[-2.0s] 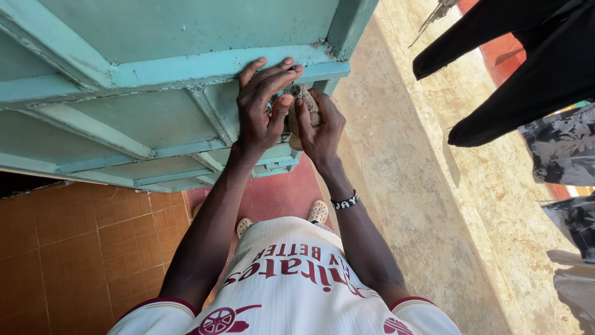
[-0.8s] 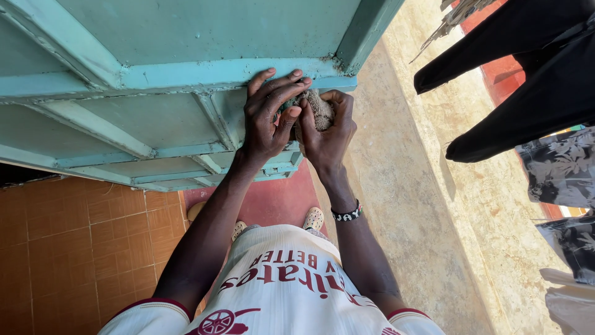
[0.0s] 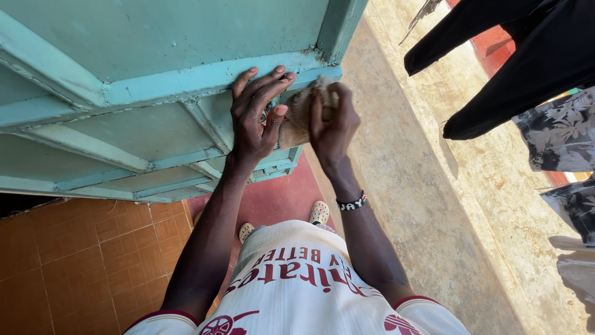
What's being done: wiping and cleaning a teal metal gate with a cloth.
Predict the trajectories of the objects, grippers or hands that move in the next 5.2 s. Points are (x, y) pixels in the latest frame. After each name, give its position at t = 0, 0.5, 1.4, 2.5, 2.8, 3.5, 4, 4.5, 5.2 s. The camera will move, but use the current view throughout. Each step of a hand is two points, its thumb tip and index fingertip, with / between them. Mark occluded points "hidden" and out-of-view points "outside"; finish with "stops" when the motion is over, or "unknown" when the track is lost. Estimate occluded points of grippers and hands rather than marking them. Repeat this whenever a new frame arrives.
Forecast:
beige cleaning cloth: (307, 107) (313, 105) (299, 104) (315, 110) (302, 110) (322, 110) (326, 98) (298, 102) (320, 98)
left hand: (284, 104)/(288, 83) (287, 107)/(289, 84) (284, 107)/(288, 88) (282, 106)/(283, 89) (287, 107)/(285, 89) (291, 109)/(285, 88) (302, 114)/(288, 81) (292, 110)/(285, 86) (296, 111)/(289, 86)
right hand: (317, 94)/(331, 85) (306, 98)/(324, 89) (296, 109)/(304, 92) (319, 97)/(329, 78) (299, 102)/(304, 83) (323, 94)/(328, 76) (323, 82)/(330, 71) (297, 104)/(298, 82) (313, 90)/(320, 76)

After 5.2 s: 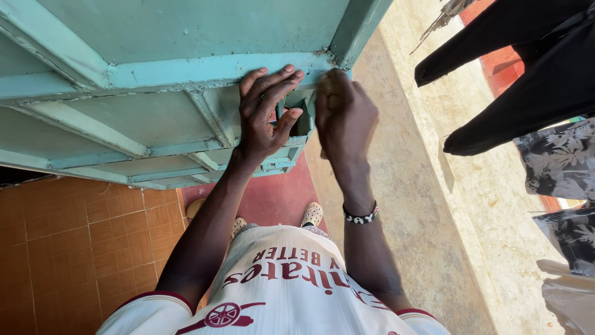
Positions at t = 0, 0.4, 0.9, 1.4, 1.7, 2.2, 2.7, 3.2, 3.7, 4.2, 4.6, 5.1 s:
beige cleaning cloth: (327, 96) (322, 95) (301, 97) (358, 95) (332, 93) (347, 90) (324, 89) (317, 91) (334, 99) (334, 86) (329, 85) (310, 92)
left hand: (302, 107)/(297, 81) (303, 106)/(298, 80) (300, 104)/(296, 80) (301, 103)/(299, 81) (301, 105)/(299, 80) (300, 105)/(299, 81) (310, 119)/(297, 76) (303, 111)/(300, 80) (297, 107)/(297, 81) (298, 111)/(298, 85) (295, 114)/(296, 86) (291, 108)/(294, 83)
right hand: (320, 87)/(329, 73) (317, 89)/(325, 74) (305, 105)/(308, 79) (348, 96)/(375, 74) (322, 102)/(342, 75) (340, 97)/(353, 74) (320, 107)/(325, 71) (313, 111)/(319, 74) (338, 101)/(344, 70) (329, 100)/(339, 71) (324, 101)/(331, 76) (306, 106)/(312, 69)

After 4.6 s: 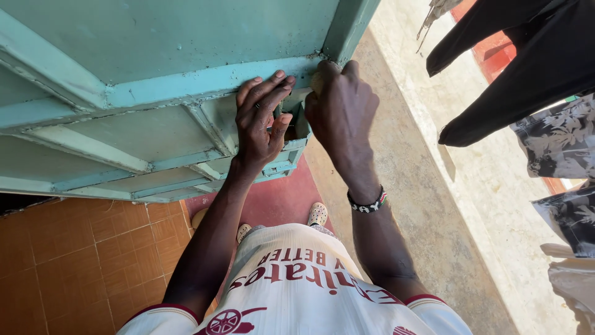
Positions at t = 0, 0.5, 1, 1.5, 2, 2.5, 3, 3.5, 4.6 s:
beige cleaning cloth: (320, 82) (302, 90) (320, 101) (326, 92) (333, 90) (320, 105) (311, 104) (314, 119) (332, 119)
left hand: (289, 112)/(288, 86) (285, 107)/(286, 83) (286, 109)/(286, 83) (293, 119)/(289, 85) (292, 125)/(286, 82) (288, 120)/(282, 82) (294, 118)/(286, 85) (295, 113)/(288, 88) (301, 113)/(295, 89)
right hand: (317, 97)/(321, 72) (300, 105)/(302, 68) (318, 95)/(328, 69) (320, 101)/(331, 67) (324, 99)/(340, 63) (325, 104)/(332, 68) (304, 113)/(310, 77) (308, 125)/(328, 89) (353, 100)/(334, 91)

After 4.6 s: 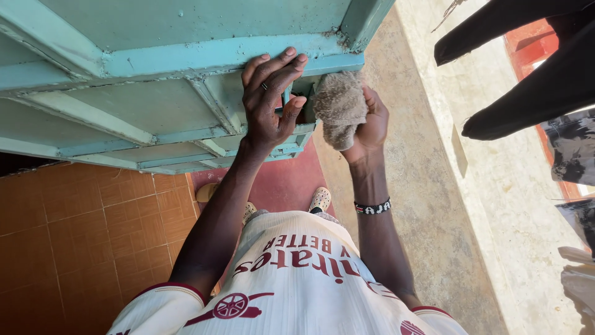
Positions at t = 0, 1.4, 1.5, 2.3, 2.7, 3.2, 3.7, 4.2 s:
beige cleaning cloth: (339, 105) (328, 106) (307, 114) (335, 73) (317, 79) (322, 79) (296, 87) (305, 83)
left hand: (305, 96)/(301, 69) (302, 92)/(301, 68) (303, 90)/(302, 67) (283, 76)/(283, 62) (278, 78)/(275, 63) (289, 82)/(284, 63) (289, 88)/(284, 66) (287, 87)/(284, 63)
right hand: (364, 87)/(344, 75) (348, 82)/(329, 76) (324, 80)/(307, 75) (323, 81)/(340, 47) (305, 86)/(319, 44) (315, 89)/(325, 49) (293, 104)/(298, 59) (298, 100)/(307, 54)

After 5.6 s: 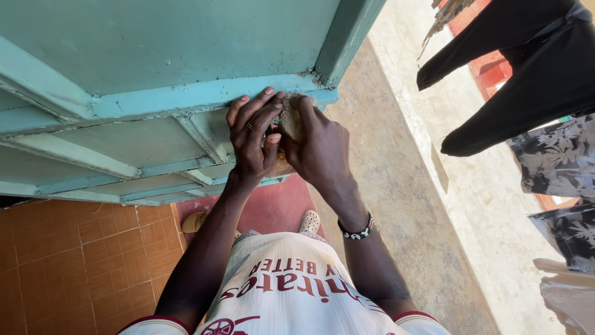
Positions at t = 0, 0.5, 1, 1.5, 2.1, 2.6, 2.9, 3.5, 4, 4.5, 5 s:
beige cleaning cloth: (291, 121) (294, 120) (301, 119) (327, 117) (306, 115) (298, 120) (334, 115) (308, 116) (315, 86) (318, 74) (311, 74)
left hand: (275, 132)/(278, 105) (278, 130)/(274, 102) (285, 138)/(257, 93) (279, 141)/(255, 93) (286, 145)/(255, 93) (287, 141)/(269, 101) (286, 141)/(271, 104) (293, 124)/(281, 101) (295, 128)/(295, 100) (290, 125)/(289, 99) (290, 125)/(290, 96)
right hand: (288, 138)/(297, 102) (295, 135)/(295, 103) (298, 129)/(302, 97) (323, 123)/(330, 91) (305, 130)/(311, 92) (294, 142)/(304, 98) (333, 129)/(340, 98) (307, 135)/(315, 96) (315, 99)/(330, 72) (309, 80)/(333, 70) (309, 77)/(324, 70)

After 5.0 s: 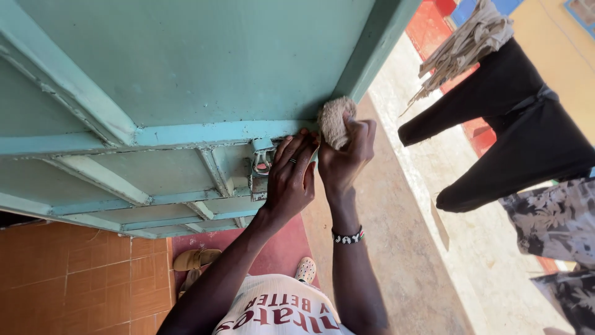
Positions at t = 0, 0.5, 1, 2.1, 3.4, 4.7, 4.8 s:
beige cleaning cloth: (336, 122) (346, 119) (356, 116) (353, 92) (359, 91) (413, 52) (396, 82)
left hand: (310, 162)/(313, 138) (315, 158)/(320, 138) (318, 161)/(321, 142) (314, 153)/(319, 135) (315, 156)/(321, 136) (328, 156)/(330, 135) (330, 154)/(330, 134)
right hand: (333, 125)/(348, 120) (336, 119)/(356, 128) (354, 120)/(370, 106) (342, 92)/(364, 90) (347, 85)/(374, 94) (395, 59)/(436, 40) (389, 84)/(416, 63)

